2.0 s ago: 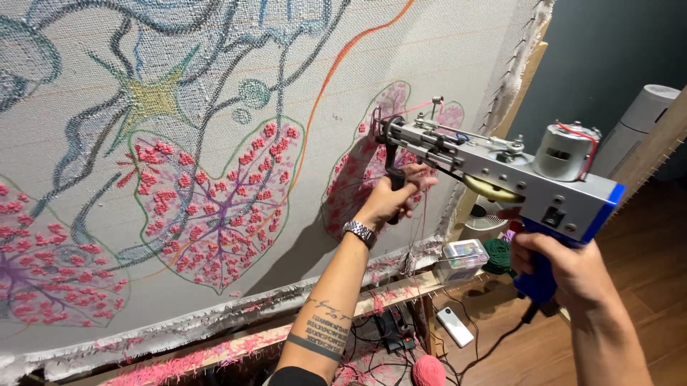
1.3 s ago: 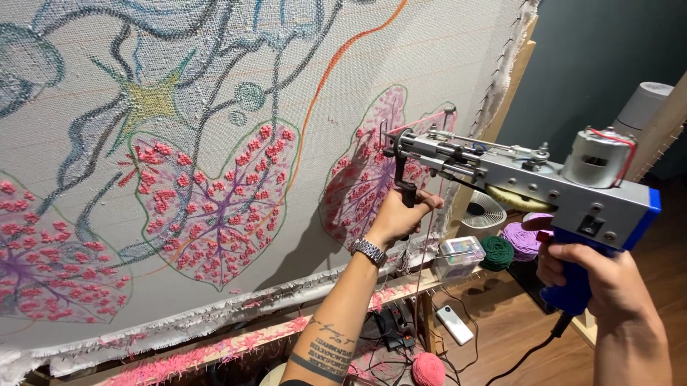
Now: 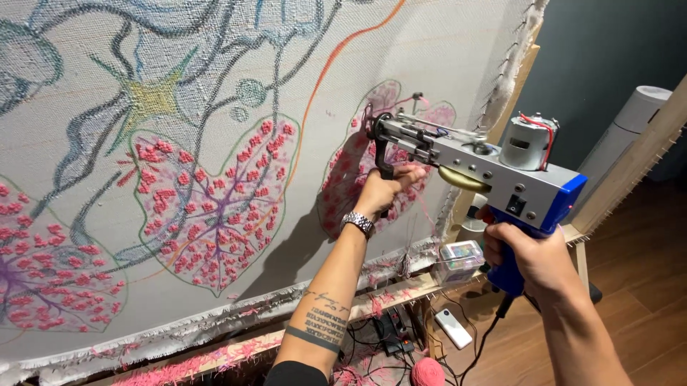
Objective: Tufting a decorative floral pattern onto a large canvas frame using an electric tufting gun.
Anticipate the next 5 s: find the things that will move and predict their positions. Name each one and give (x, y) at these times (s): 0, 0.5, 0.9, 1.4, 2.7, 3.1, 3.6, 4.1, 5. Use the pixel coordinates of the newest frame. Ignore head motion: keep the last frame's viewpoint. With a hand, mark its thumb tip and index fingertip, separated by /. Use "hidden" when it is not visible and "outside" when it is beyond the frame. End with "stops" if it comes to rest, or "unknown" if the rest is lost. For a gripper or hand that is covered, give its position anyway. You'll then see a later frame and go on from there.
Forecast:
silver and blue electric tufting gun: (489, 172) (517, 182) (551, 192) (540, 188) (485, 178) (495, 173) (536, 189) (586, 199) (585, 209)
left hand: (418, 178)/(420, 174) (436, 182)/(434, 173) (449, 185)/(455, 183) (442, 205)/(444, 207) (420, 173)/(419, 171) (427, 172)/(425, 167) (432, 196)/(449, 185) (455, 186)/(461, 183) (392, 151)/(378, 151)
right hand: (491, 228)/(485, 218) (527, 237)/(519, 227) (565, 255)/(564, 245) (560, 253)/(559, 245) (487, 232)/(480, 224) (497, 227)/(487, 218) (550, 253)/(549, 245) (591, 264)/(586, 260) (590, 275)/(588, 280)

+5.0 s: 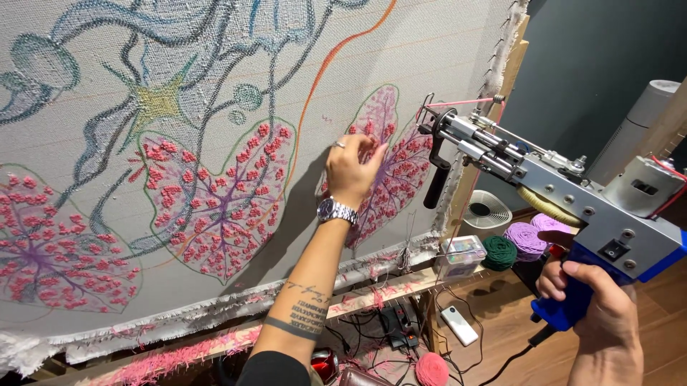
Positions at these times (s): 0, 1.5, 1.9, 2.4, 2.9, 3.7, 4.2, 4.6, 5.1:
silver and blue electric tufting gun: (569, 199) (546, 206) (548, 207) (543, 208) (541, 209) (533, 210) (524, 209) (523, 203) (521, 190)
left hand: (383, 145)/(370, 145) (368, 136)/(358, 135) (372, 153)/(368, 156) (381, 162)/(375, 159) (373, 132)/(368, 132) (417, 203)/(405, 194) (437, 210)/(434, 211) (433, 213)/(427, 212) (436, 203)/(431, 204)
right hand: (572, 263)/(571, 268) (553, 270)/(551, 259) (555, 270)/(555, 261) (552, 270)/(549, 256) (551, 273)/(549, 258) (547, 271)/(543, 252) (545, 268)/(536, 247) (539, 261)/(532, 247) (535, 248)/(529, 234)

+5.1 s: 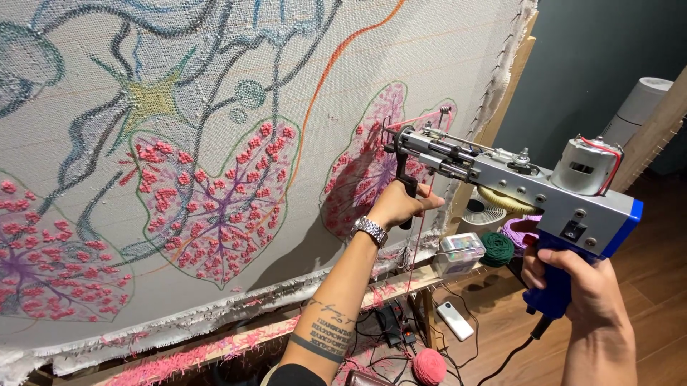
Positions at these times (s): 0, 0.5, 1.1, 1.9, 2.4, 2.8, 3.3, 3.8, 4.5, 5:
silver and blue electric tufting gun: (530, 192) (503, 181) (478, 172) (534, 182) (546, 190) (526, 184) (482, 175) (483, 170) (560, 185) (541, 189)
left hand: (441, 204)/(435, 205) (436, 184)/(430, 184) (421, 162)/(419, 156) (444, 174)/(433, 172) (451, 194)/(454, 195) (446, 184)/(443, 183) (426, 167)/(428, 168) (425, 161)/(428, 159) (457, 181)/(463, 186) (455, 194)/(456, 197)
right hand: (546, 253)/(539, 238) (513, 239)/(511, 218) (484, 225)/(479, 214) (550, 244)/(544, 229) (564, 257)/(553, 236) (540, 243)/(538, 234) (489, 227)/(485, 224) (489, 221)/(482, 211) (577, 251)/(575, 238) (558, 252)/(554, 241)

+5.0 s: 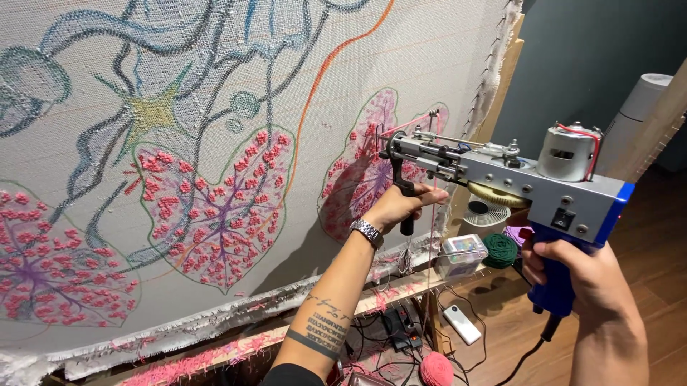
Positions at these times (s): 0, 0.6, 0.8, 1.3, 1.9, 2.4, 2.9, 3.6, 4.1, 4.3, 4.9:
silver and blue electric tufting gun: (523, 186) (465, 186) (461, 183) (469, 177) (534, 193) (532, 200) (509, 191) (471, 183) (486, 184) (514, 190) (553, 218)
left hand: (442, 194)/(444, 198) (419, 176)/(417, 176) (413, 172)/(410, 169) (417, 165)/(417, 164) (436, 187)/(450, 185) (441, 208)/(446, 208) (435, 199)/(436, 199) (419, 173)/(420, 173) (418, 184)/(427, 174) (430, 190)/(442, 189) (430, 166)/(415, 157)
right hand: (541, 247)/(537, 237) (479, 235)/(479, 220) (470, 235)/(472, 225) (479, 230)/(475, 216) (552, 254)/(546, 245) (552, 260)/(542, 240) (526, 247)/(518, 226) (475, 233)/(474, 228) (493, 237)/(489, 226) (529, 246)/(527, 226) (553, 282)/(543, 289)

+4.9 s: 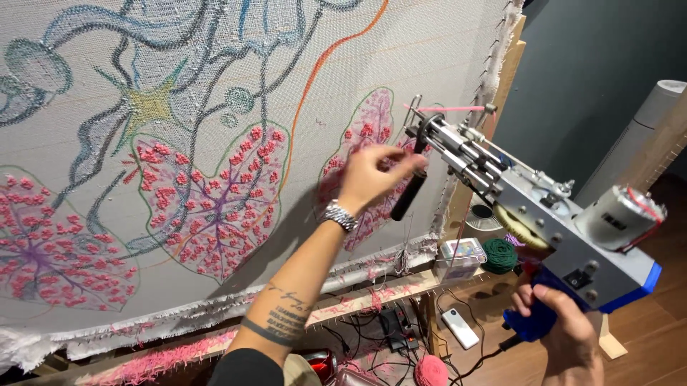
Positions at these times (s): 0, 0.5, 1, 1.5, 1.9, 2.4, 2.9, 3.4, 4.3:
silver and blue electric tufting gun: (545, 223) (527, 238) (530, 234) (508, 223) (499, 211) (476, 196) (470, 198) (468, 197) (467, 187)
left hand: (418, 166)/(405, 156) (365, 133)/(362, 127) (347, 132)/(347, 132) (427, 208)/(428, 197) (429, 204)/(425, 206) (422, 191)/(418, 192) (414, 193)/(411, 194) (411, 192)/(408, 191) (411, 183)/(410, 179)
right hand: (541, 288)/(531, 295) (527, 302)/(522, 313) (529, 299)/(522, 288) (516, 283)/(512, 259) (507, 266)/(503, 251) (479, 247)/(476, 238) (465, 251)/(464, 244) (463, 251)/(463, 247) (461, 240)/(463, 231)

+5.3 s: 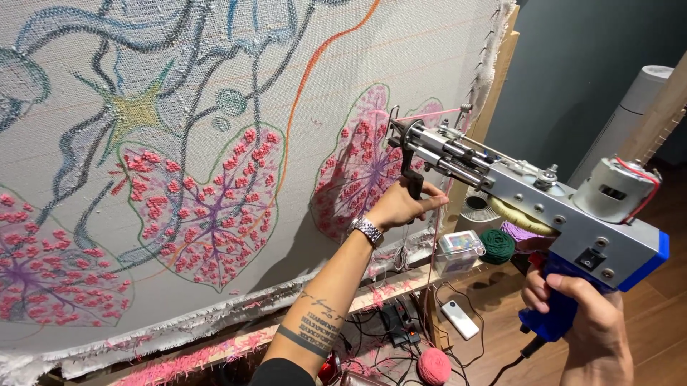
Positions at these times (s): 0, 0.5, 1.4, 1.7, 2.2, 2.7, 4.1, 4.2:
silver and blue electric tufting gun: (545, 209) (547, 219) (508, 201) (486, 190) (460, 192) (464, 191) (565, 213) (564, 213)
left hand: (447, 202)/(442, 202) (438, 212)/(453, 200) (431, 201)/(433, 206) (411, 202)/(423, 191) (416, 179)/(413, 183) (411, 176)/(411, 175) (379, 134)/(361, 136) (370, 133)/(361, 131)
right hand: (556, 276)/(553, 256) (554, 281)/(528, 263) (520, 263)/(509, 244) (493, 247)/(492, 243) (467, 246)/(464, 238) (470, 244)/(464, 235) (564, 286)/(556, 272) (565, 288)/(555, 263)

